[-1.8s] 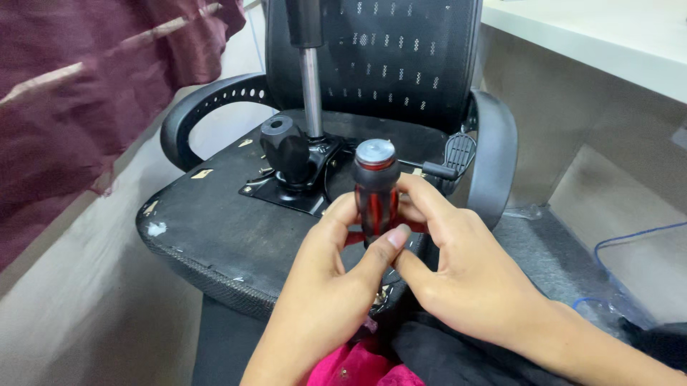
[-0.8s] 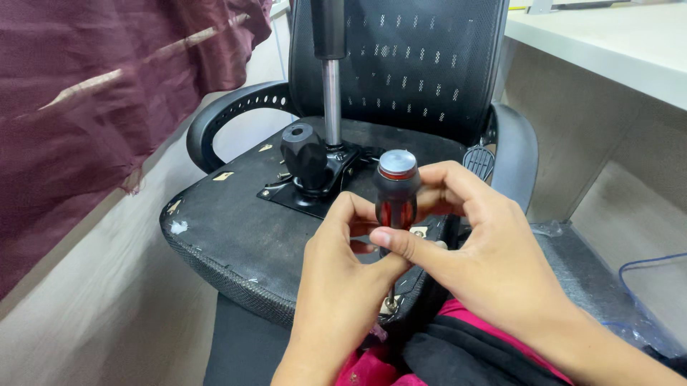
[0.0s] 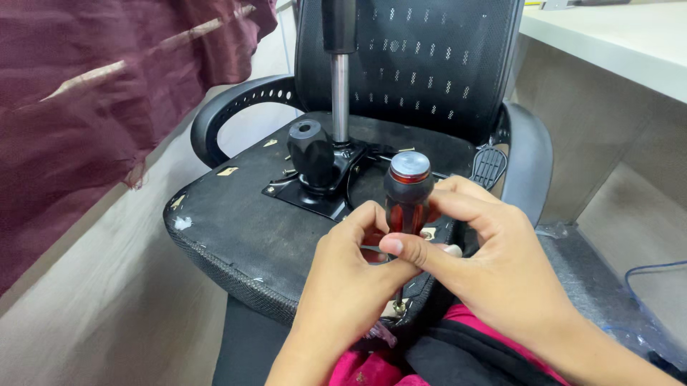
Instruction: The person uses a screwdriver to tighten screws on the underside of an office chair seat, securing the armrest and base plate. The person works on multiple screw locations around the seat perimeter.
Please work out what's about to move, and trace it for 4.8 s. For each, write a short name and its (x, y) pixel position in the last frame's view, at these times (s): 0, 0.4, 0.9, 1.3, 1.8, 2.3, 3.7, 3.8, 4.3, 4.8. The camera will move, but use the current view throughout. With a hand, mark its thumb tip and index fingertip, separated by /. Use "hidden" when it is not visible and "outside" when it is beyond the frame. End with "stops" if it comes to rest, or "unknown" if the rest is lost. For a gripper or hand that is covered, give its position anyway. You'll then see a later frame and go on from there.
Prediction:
red and black screwdriver: (405, 228) (397, 223) (406, 219) (409, 216) (409, 217) (399, 213) (398, 214) (394, 212) (402, 221) (397, 213)
left hand: (427, 253)/(398, 247) (414, 244)/(419, 220) (408, 252)/(407, 231) (409, 250)/(405, 238) (408, 253)/(390, 237) (412, 251)/(403, 230) (412, 258)/(416, 244) (409, 258)/(419, 239) (408, 268)/(401, 244) (405, 261)/(409, 231)
right hand: (392, 250)/(399, 220) (400, 227)/(406, 188) (387, 228)/(403, 196) (400, 226)/(415, 174) (392, 241)/(399, 208) (399, 227)/(395, 182) (398, 233)/(390, 185) (396, 234)/(380, 192) (383, 246)/(372, 204) (396, 223)/(372, 197)

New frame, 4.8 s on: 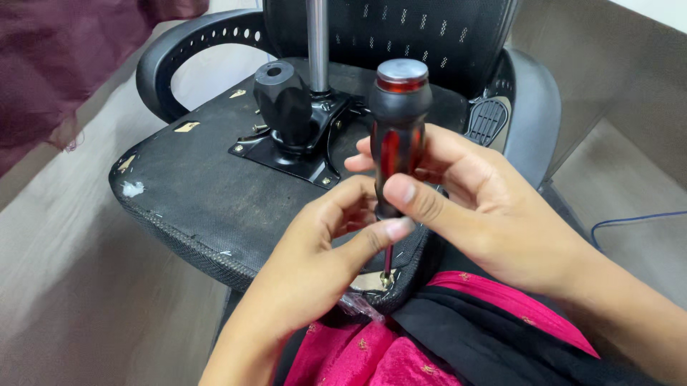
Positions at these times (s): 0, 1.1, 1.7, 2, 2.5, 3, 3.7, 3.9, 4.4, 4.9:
red and black screwdriver: (396, 175) (383, 173) (388, 172) (395, 167) (401, 171) (413, 173) (412, 174) (407, 174) (429, 181) (414, 173)
left hand: (405, 232)/(408, 196) (401, 232)/(384, 206) (413, 229)/(383, 207) (407, 222)/(409, 196) (408, 225)/(399, 198) (414, 229)/(405, 207) (415, 233)/(406, 207) (419, 238)/(412, 205) (424, 245)/(406, 221) (431, 252)/(406, 215)
right hand: (398, 188)/(366, 155) (384, 204)/(376, 165) (384, 199)/(386, 144) (405, 178)/(399, 124) (395, 196)/(386, 151) (404, 200)/(388, 141) (399, 204)/(390, 149) (402, 205)/(397, 159) (404, 203)/(404, 139) (403, 203)/(405, 132)

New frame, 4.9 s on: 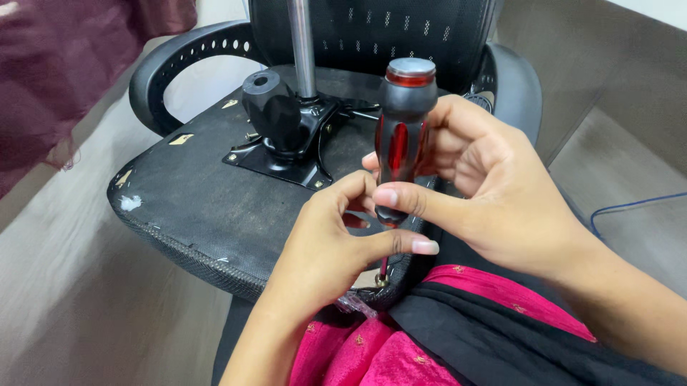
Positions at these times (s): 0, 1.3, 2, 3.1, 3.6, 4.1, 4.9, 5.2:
red and black screwdriver: (398, 172) (445, 165) (476, 115) (387, 188) (436, 168) (466, 133) (492, 134) (492, 136)
metal screw: (381, 281) (390, 268) (377, 264) hidden hidden hidden hidden hidden
left hand: (420, 248)/(395, 213) (404, 279)/(381, 264) (392, 262)/(378, 258) (334, 168)/(328, 164) (371, 134)/(372, 140) (425, 147)/(414, 167) (474, 171)/(463, 159) (471, 174)/(463, 159)
right hand: (387, 200)/(386, 132) (403, 161)/(419, 137) (444, 107)/(445, 89) (339, 176)/(350, 183) (417, 145)/(415, 156) (467, 113)/(449, 110) (523, 87)/(504, 112) (523, 90)/(503, 116)

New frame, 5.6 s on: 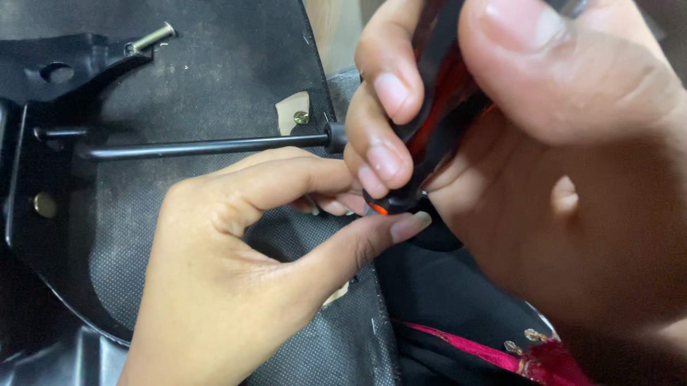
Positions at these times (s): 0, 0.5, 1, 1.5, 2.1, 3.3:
red and black screwdriver: (429, 145) (381, 178) (254, 189) (300, 175) (269, 164) (278, 124)
left hand: (401, 233)/(370, 192) (375, 268)/(337, 225) (307, 243)/(251, 170) (181, 271)/(197, 256) (173, 282)/(191, 263) (279, 204)/(286, 184)
right hand: (521, 18)/(447, 76) (430, 25)/(341, 74) unknown

